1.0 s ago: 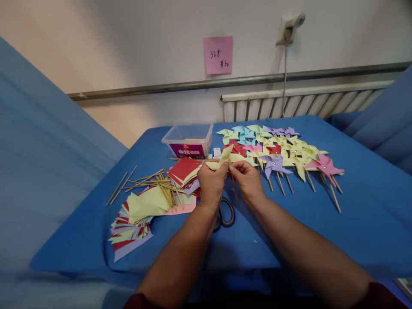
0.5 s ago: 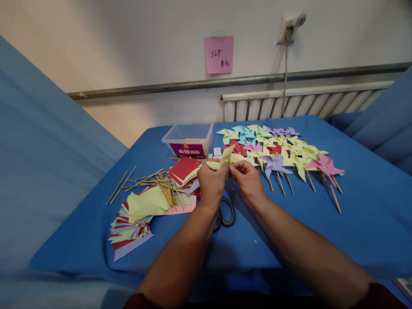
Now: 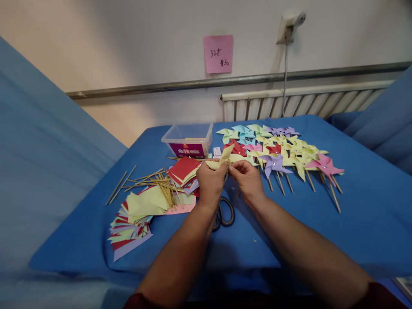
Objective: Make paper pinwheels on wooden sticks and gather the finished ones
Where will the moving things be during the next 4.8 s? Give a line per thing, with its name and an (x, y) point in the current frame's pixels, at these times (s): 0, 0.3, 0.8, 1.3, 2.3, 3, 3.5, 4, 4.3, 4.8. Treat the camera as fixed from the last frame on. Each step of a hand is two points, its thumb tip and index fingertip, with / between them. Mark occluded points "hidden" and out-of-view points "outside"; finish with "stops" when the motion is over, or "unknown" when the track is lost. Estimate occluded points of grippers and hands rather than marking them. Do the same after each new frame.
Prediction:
yellow paper pinwheel: (226, 160) (226, 160) (227, 158) (228, 158) (226, 157) (226, 158) (229, 159) (224, 157) (220, 157) (218, 158)
wooden stick: (235, 184) (234, 183) (235, 181) (234, 182) (232, 184) (235, 183) (238, 185) (235, 182) (232, 175) (234, 168)
right hand: (228, 167)/(233, 168) (228, 167)/(233, 168) (228, 165)/(233, 169) (228, 166)/(234, 169) (229, 166)/(231, 169) (230, 164)/(233, 163) (231, 163)/(229, 162) (227, 166)/(232, 167) (224, 171)/(228, 176) (238, 161)/(238, 166)

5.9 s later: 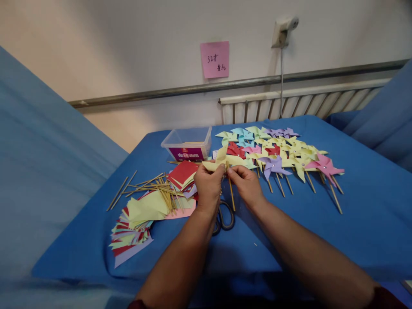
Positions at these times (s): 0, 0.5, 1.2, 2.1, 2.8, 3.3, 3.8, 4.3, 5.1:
wooden stick: (231, 188) (231, 187) (231, 185) (232, 185) (233, 186) (234, 185) (231, 182) (230, 180) (233, 180)
left hand: (225, 164)/(217, 162) (226, 164)/(218, 162) (226, 165)/(219, 162) (226, 164)/(219, 162) (230, 165)/(221, 162) (231, 166)/(223, 162) (228, 164)/(220, 161) (229, 164)/(221, 160) (234, 168)/(229, 156)
right hand: (227, 170)/(228, 177) (228, 170)/(228, 175) (226, 171)/(229, 174) (226, 172)/(230, 174) (227, 170)/(232, 175) (227, 171)/(231, 175) (226, 172)/(227, 174) (228, 172)/(228, 176) (232, 167)/(231, 168)

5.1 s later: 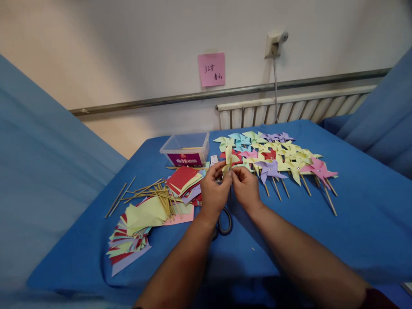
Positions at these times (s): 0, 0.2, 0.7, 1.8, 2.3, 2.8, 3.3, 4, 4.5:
yellow paper pinwheel: (229, 161) (231, 164) (227, 166) (218, 170) (219, 169) (218, 169) (217, 168) (223, 170) (224, 172)
wooden stick: (230, 185) (230, 185) (224, 191) (219, 193) (223, 195) (220, 197) (220, 195) (223, 198) (220, 196)
left hand: (232, 173)/(226, 162) (228, 172)/(221, 161) (223, 167)/(222, 168) (219, 168)/(216, 167) (221, 169)/(219, 167) (221, 169)/(219, 166) (220, 168)/(218, 165) (224, 171)/(224, 168) (225, 171)/(223, 166)
right hand: (229, 172)/(229, 173) (229, 170)/(229, 172) (223, 176)/(223, 177) (219, 181)/(222, 174) (225, 175)/(227, 170) (232, 168)/(230, 165) (235, 166)/(231, 166) (223, 174)/(226, 173) (238, 163)/(234, 166)

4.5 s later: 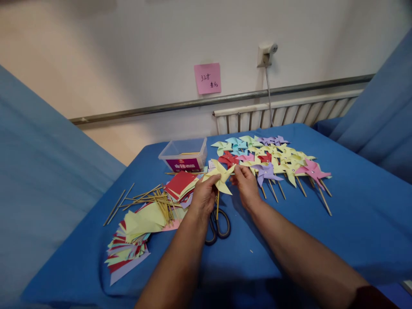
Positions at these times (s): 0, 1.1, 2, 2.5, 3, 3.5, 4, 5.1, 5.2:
yellow paper pinwheel: (221, 176) (221, 175) (225, 182) (226, 183) (230, 189) (230, 189) (229, 181) (225, 178) (226, 180)
wooden stick: (218, 200) (215, 198) (214, 205) (214, 205) (215, 209) (216, 209) (219, 203) stops
left hand: (223, 175)/(221, 170) (225, 174)/(221, 170) (229, 182)/(229, 176) (231, 184)/(231, 176) (230, 187)/(231, 182) (231, 188)/(232, 183) (230, 180)/(230, 176) stops
right hand: (235, 167)/(231, 169) (230, 172)/(227, 169) (230, 175)/(229, 174) (231, 177)/(229, 175) (234, 184)/(232, 178) (235, 188)/(236, 182) (235, 174)/(233, 172) (228, 174)/(228, 167) (228, 174)/(228, 172)

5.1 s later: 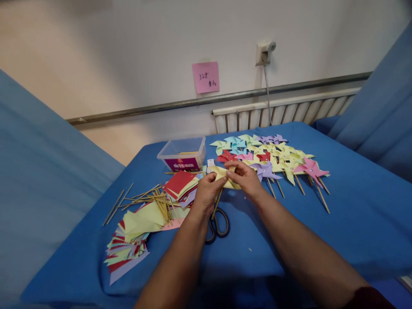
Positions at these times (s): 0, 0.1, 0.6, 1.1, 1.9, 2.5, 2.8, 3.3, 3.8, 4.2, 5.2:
yellow paper pinwheel: (223, 178) (224, 180) (221, 175) (223, 171) (223, 172) (213, 167) (214, 169) (227, 172) (250, 171) (247, 172) (250, 174)
wooden stick: (217, 202) (217, 202) (220, 200) (221, 195) (219, 196) (214, 190) (219, 191) (231, 196) (258, 192) (255, 188) (261, 199)
left hand: (229, 178)/(226, 176) (230, 178)/(227, 177) (223, 176)/(221, 174) (221, 172)/(224, 172) (225, 173)/(224, 176) (211, 168)/(209, 165) (212, 170)/(211, 165) (228, 173)/(225, 172) stops
right hand: (226, 174)/(226, 166) (226, 174)/(226, 171) (220, 181)/(223, 177) (225, 177)/(226, 175) (222, 178)/(223, 175) (207, 201)/(215, 197) (214, 198)/(221, 197) (224, 193)/(230, 196) (255, 185)/(258, 192) (254, 187)/(257, 193) (212, 190)/(216, 196)

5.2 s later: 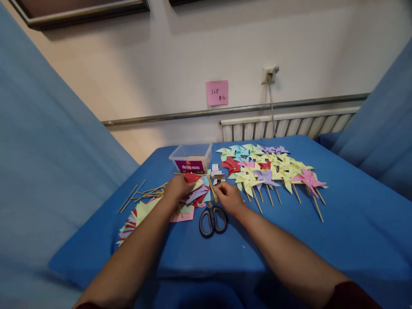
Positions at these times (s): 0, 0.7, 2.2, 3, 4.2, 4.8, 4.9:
red paper square: hidden (190, 179) (229, 170) (227, 172) (224, 175) (219, 173) (220, 173)
right hand: (214, 188)/(217, 195) (213, 190)/(215, 196) (246, 164)/(230, 170) (233, 174)/(233, 174) (230, 178)/(231, 182) (226, 188)/(222, 184) (225, 187)/(224, 184)

